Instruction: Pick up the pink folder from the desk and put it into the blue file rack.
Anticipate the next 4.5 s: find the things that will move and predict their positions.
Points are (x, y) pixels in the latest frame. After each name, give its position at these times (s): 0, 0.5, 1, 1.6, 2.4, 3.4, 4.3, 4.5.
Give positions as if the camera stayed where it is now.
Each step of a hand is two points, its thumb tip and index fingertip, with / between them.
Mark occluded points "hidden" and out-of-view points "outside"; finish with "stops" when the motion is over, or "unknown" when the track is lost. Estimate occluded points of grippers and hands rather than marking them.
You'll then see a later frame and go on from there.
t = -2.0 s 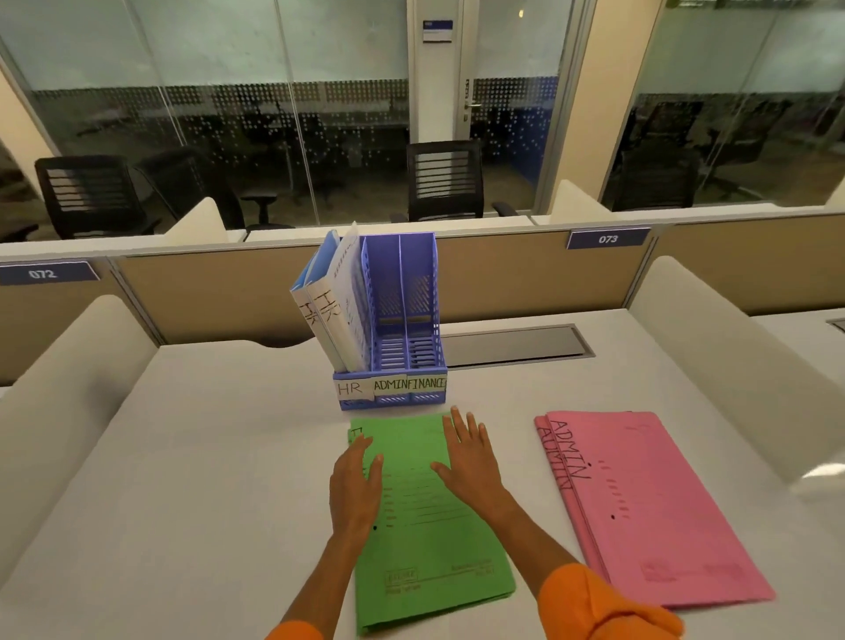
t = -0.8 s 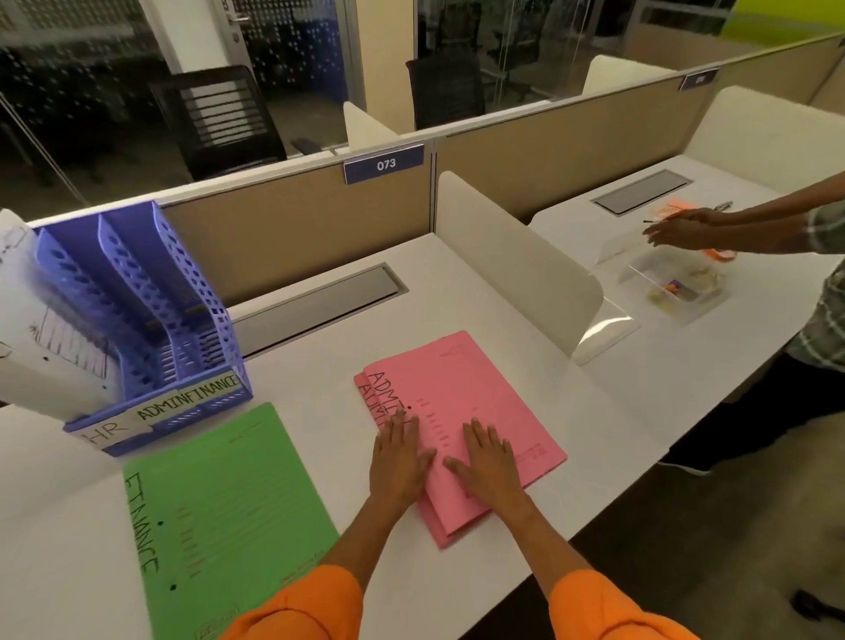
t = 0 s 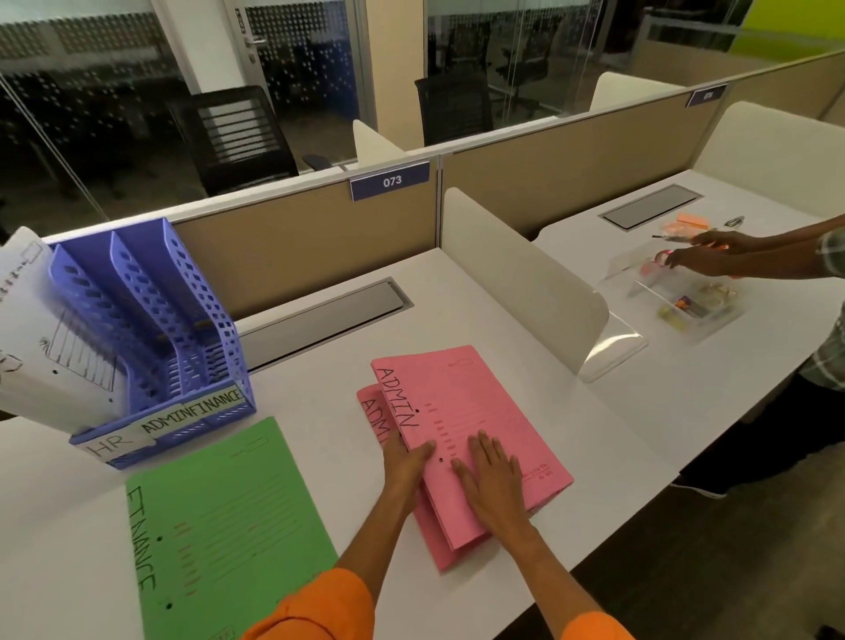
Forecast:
pink ADMIN folder: (469, 435) (370, 398) (192, 422) outside outside (12, 288) (74, 326) (77, 326)
left hand: (433, 449)/(419, 425) (321, 430)/(305, 405) (140, 452)/(98, 455) outside (25, 339)/outside (63, 338)/(9, 338) (119, 364)/(62, 364) (124, 369)/(60, 369)
right hand: (457, 460)/(476, 434) (423, 375)/(429, 379) (269, 381)/(270, 378) (178, 362)/(194, 342) (193, 422)/(190, 374) (194, 429)/(189, 377) stops

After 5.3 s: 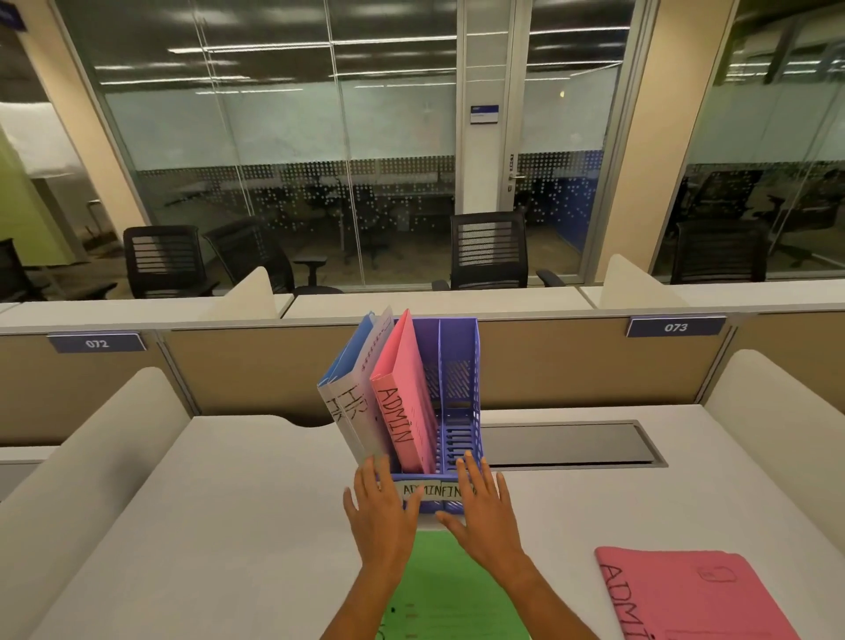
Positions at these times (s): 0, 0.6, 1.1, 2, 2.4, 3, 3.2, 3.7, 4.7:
pink ADMIN folder with printed table: (693, 600) (693, 600) (693, 600) outside outside (575, 502) (523, 470) (433, 429) (392, 347)
left hand: (421, 491)/(385, 462) (497, 540)/(465, 494) outside/(646, 574) outside outside (575, 539)/(552, 503) (514, 513)/(492, 480) (407, 484)/(370, 477) (391, 395)/(375, 385)
right hand: (435, 509)/(462, 456) (511, 548)/(540, 497) outside/(755, 614) outside outside (628, 587)/(616, 593) (564, 571)/(556, 557) (478, 538)/(482, 505) (454, 507)/(459, 460)

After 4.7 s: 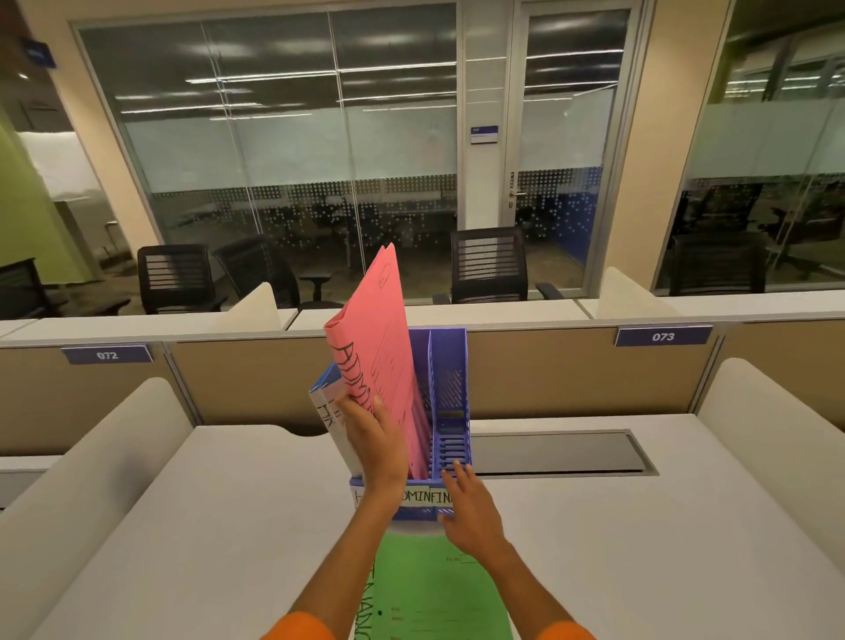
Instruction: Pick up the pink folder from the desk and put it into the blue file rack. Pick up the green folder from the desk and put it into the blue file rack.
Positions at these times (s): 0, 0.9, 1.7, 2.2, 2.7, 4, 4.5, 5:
pink ADMIN folder with printed table: (379, 354) (398, 363) (408, 386) (397, 403) stops
green FINANCE folder: (429, 591) (429, 591) (429, 591) (429, 591) (429, 591) outside (479, 594) (469, 539)
left hand: (375, 398)/(360, 388) (400, 408)/(376, 389) (416, 443)/(406, 458) (411, 499)/(397, 495) (407, 609)/(389, 571) outside/(376, 622) (443, 615)/(426, 582) (421, 531)/(409, 501)
right hand: (440, 510)/(446, 465) (443, 522)/(446, 472) (442, 523)/(445, 470) (434, 529)/(447, 473) (424, 602)/(444, 540) outside (531, 579)/(520, 586) (530, 516)/(521, 512)

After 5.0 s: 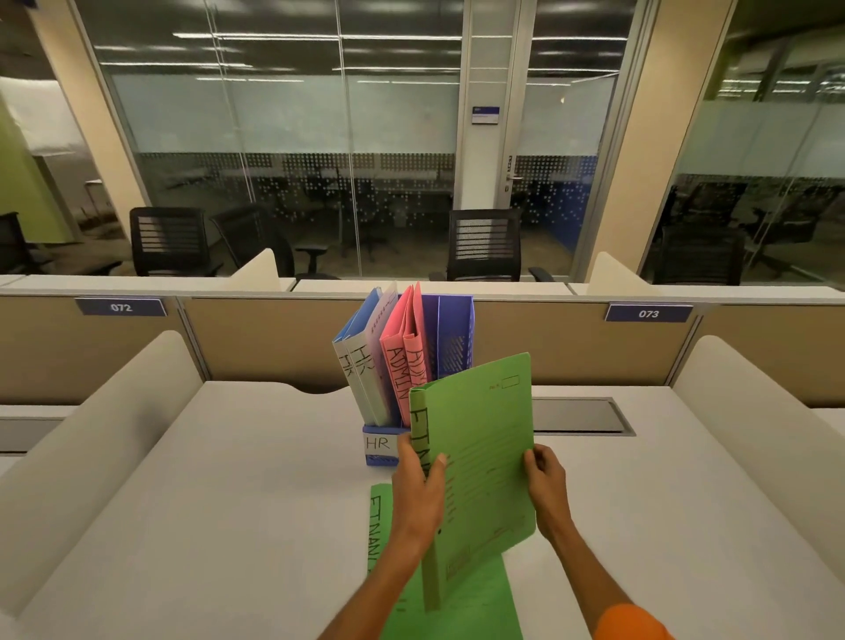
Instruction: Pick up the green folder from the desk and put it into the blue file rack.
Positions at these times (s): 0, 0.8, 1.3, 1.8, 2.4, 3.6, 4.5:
green FINANCE folder: (475, 472) (433, 316) (440, 303) (438, 309) (442, 345) (439, 353) (439, 353)
left hand: (442, 455)/(433, 429) (422, 323)/(407, 312) (435, 325)/(427, 308) (438, 330)/(428, 320) (443, 374)/(432, 358) (429, 567)/(414, 549) (401, 631)/(390, 588)
right hand: (529, 455)/(520, 452) (461, 446)/(469, 415) (454, 447)/(464, 418) (452, 449)/(464, 417) (454, 454)/(462, 419) (443, 541)/(461, 496) outside/(470, 594)

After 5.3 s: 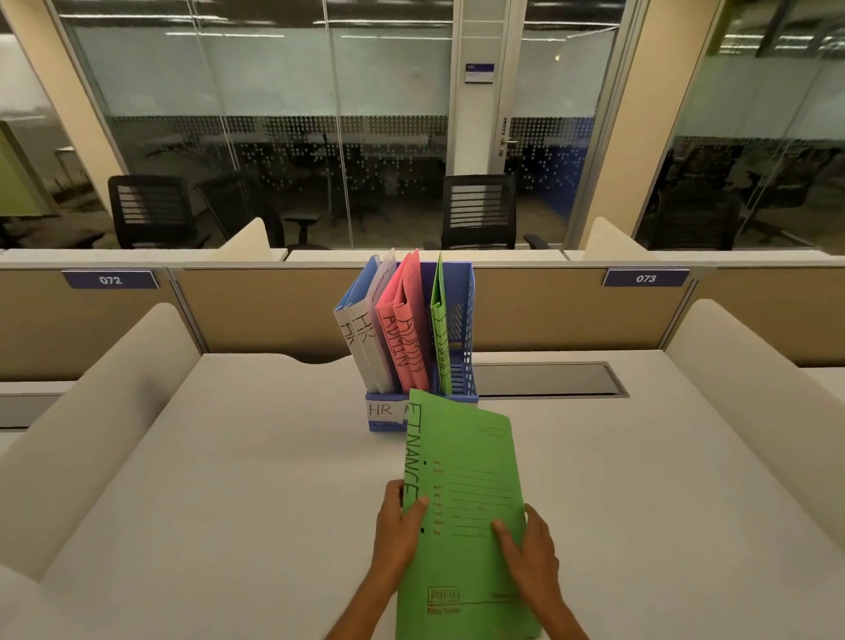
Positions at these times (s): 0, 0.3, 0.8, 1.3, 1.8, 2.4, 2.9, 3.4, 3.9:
green FINANCE folder: (466, 515) (486, 481) (487, 434) (504, 366) (505, 341) (487, 302) (480, 304) (475, 313) (472, 337)
left hand: (425, 499)/(422, 490) (454, 480)/(450, 465) (472, 430)/(468, 403) (495, 427)/(511, 417) (465, 454)/(448, 405) (417, 431)/(420, 384) (422, 449)/(424, 402) (439, 432)/(425, 399) (442, 414)/(425, 401)
right hand: (499, 519)/(524, 507) (532, 473)/(533, 479) (524, 417)/(542, 414) (479, 375)/(500, 370) (503, 335)/(504, 332) (478, 305)/(478, 307) (468, 303)/(469, 298) (458, 311)/(462, 310) (458, 341)/(464, 341)

